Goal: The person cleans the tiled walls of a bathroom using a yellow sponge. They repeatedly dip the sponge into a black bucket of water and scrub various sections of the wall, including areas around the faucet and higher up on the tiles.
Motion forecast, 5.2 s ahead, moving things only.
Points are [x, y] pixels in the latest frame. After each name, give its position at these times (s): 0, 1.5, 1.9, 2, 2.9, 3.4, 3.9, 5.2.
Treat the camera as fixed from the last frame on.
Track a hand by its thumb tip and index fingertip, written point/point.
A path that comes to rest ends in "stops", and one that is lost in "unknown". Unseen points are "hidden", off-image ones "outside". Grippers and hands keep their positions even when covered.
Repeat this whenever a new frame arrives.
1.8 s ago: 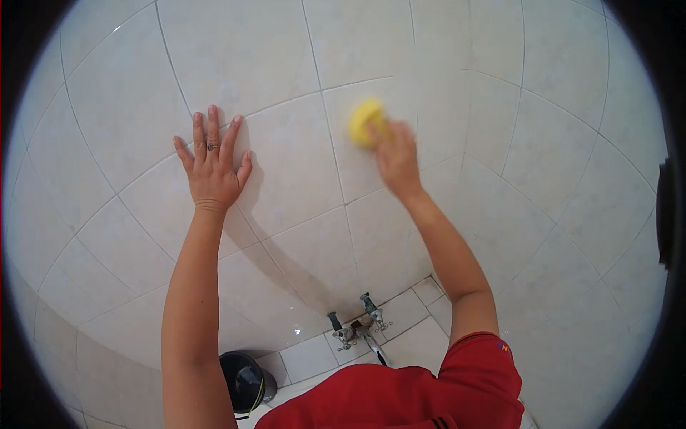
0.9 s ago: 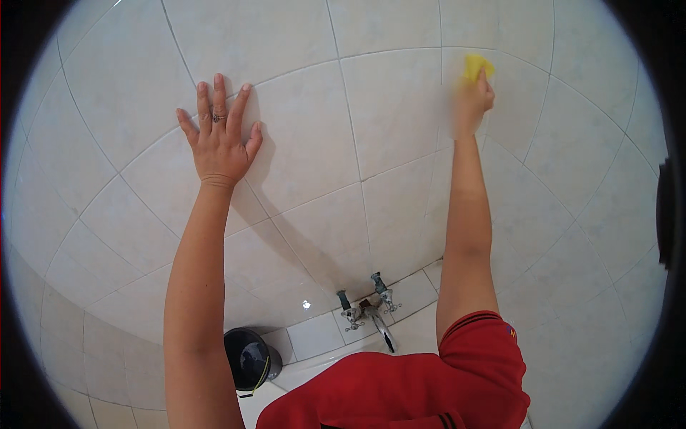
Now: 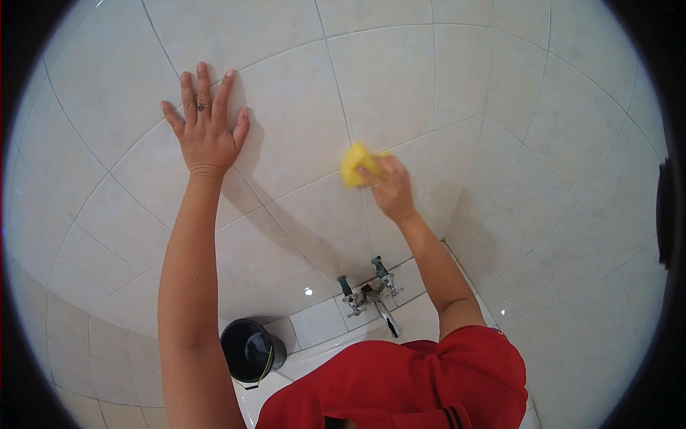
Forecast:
yellow sponge: [359, 166] [314, 239] [298, 226] [307, 260] [400, 186] [397, 184] [412, 161] [484, 70]
right hand: [379, 172]/[373, 153] [332, 244]/[325, 230] [315, 239]/[307, 227] [319, 261]/[316, 251] [412, 192]/[418, 185] [390, 191]/[406, 181] [407, 179]/[420, 164] [470, 88]/[487, 76]

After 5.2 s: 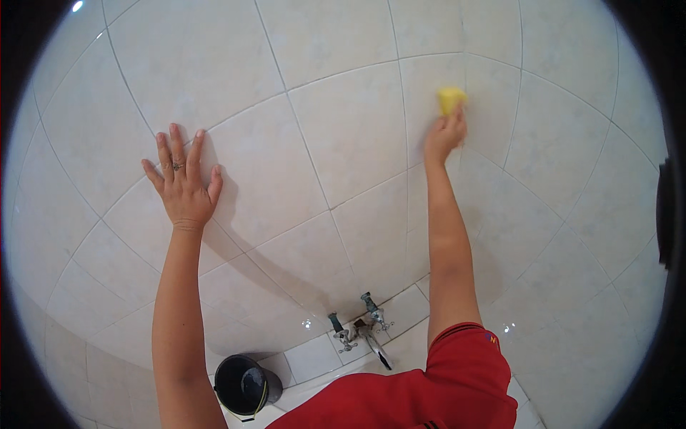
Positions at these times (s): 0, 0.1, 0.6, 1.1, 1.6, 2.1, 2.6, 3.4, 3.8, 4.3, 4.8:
yellow sponge: [451, 101] [455, 109] [386, 90] [362, 115] [388, 172] [363, 238] [242, 341] [276, 385] [288, 387] [281, 378] [273, 367]
right hand: [438, 121]/[454, 106] [440, 123]/[458, 109] [382, 121]/[392, 98] [355, 149]/[358, 125] [374, 196]/[384, 175] [352, 253]/[367, 237] [256, 347]/[243, 337] [279, 384]/[273, 381] [291, 387]/[285, 380] [281, 378]/[287, 381] [267, 366]/[273, 370]

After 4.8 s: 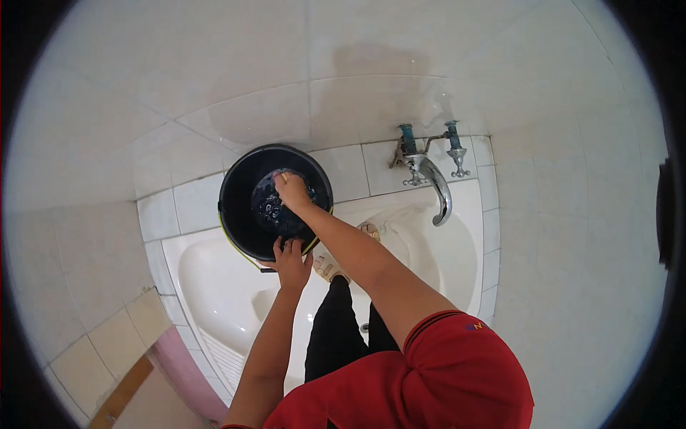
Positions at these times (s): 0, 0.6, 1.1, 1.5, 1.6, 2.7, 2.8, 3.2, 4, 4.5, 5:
yellow sponge: [283, 177] [449, 118] [401, 138] [410, 132] [421, 125] [491, 88] [486, 102] [491, 107] [525, 81] [540, 82] [502, 114]
left hand: [308, 254]/[301, 242] [304, 251]/[297, 241] [296, 254]/[291, 244] [294, 256]/[288, 246] [294, 256]/[288, 246] [369, 144]/[367, 102] [419, 110]/[428, 65] [448, 73]/[469, 5] [434, 68]/[481, 7] stops
right hand: [275, 174]/[279, 181] [454, 123]/[458, 125] [406, 132]/[409, 134] [416, 129]/[419, 130] [421, 125]/[429, 125] [484, 94]/[504, 93] [484, 103]/[496, 107] [490, 111]/[499, 114] [514, 96]/[531, 90] [530, 97]/[545, 90] [496, 116]/[506, 118]

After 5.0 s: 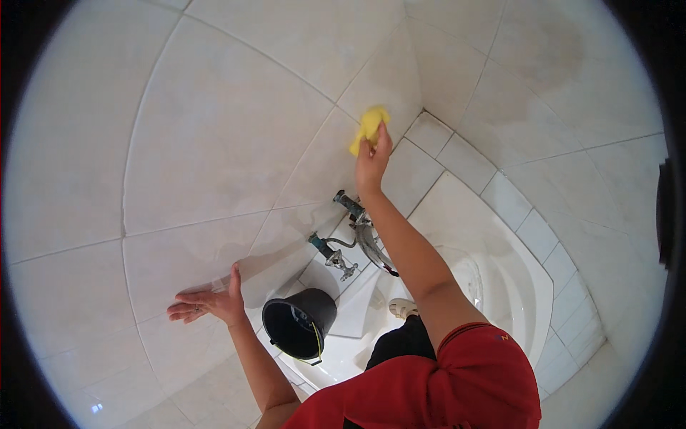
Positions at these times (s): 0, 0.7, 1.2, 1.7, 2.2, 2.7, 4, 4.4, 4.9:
yellow sponge: [369, 129] [395, 104] [405, 117] [288, 64] [340, 93] [391, 140] [282, 299] [304, 305] [319, 311]
right hand: [363, 142]/[378, 125] [389, 110]/[403, 99] [398, 116]/[408, 105] [310, 105]/[305, 66] [339, 122]/[348, 92] [390, 138]/[401, 128] [284, 303]/[280, 287] [307, 308]/[299, 298] [311, 313]/[318, 307]

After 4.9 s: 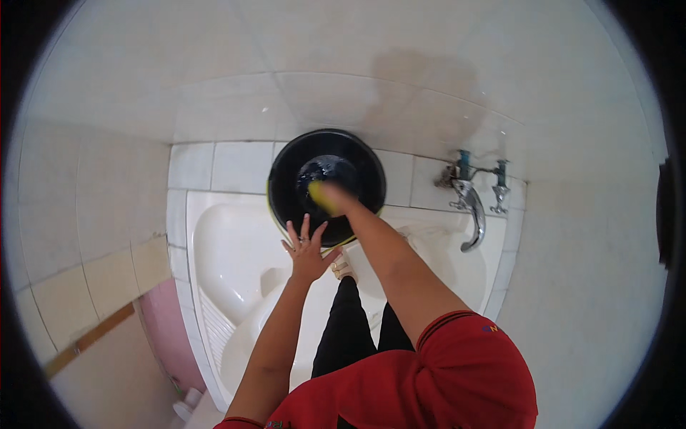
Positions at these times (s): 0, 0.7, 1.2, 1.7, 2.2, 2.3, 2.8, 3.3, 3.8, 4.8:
yellow sponge: [320, 195] [326, 165] [432, 204] [541, 255] [570, 241] [587, 222] hidden hidden hidden hidden
left hand: [340, 251]/[325, 225] [331, 250]/[320, 221] [329, 243]/[312, 213] [538, 252]/[539, 249] [578, 241]/[572, 233] [594, 223]/[588, 208] unknown
right hand: [316, 188]/[318, 189] [321, 154]/[319, 168] [442, 205]/[433, 188] [553, 262]/[551, 249] [622, 327]/[632, 324] unknown

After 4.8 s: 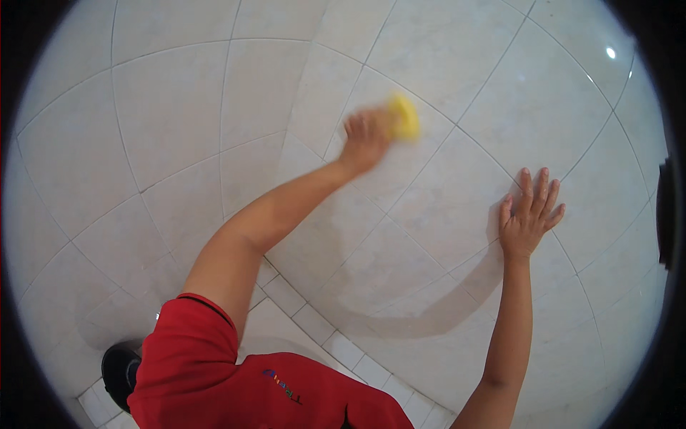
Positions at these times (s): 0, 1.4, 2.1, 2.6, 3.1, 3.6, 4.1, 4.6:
yellow sponge: [402, 117] [312, 121] [380, 133] [374, 143] [316, 173] [302, 173] [334, 210] [315, 191]
left hand: [390, 141]/[399, 126] [326, 137]/[309, 124] [384, 159]/[376, 137] [380, 170]/[373, 149] [329, 191]/[315, 179] [312, 186]/[296, 176] [343, 226]/[329, 216] [327, 206]/[311, 197]

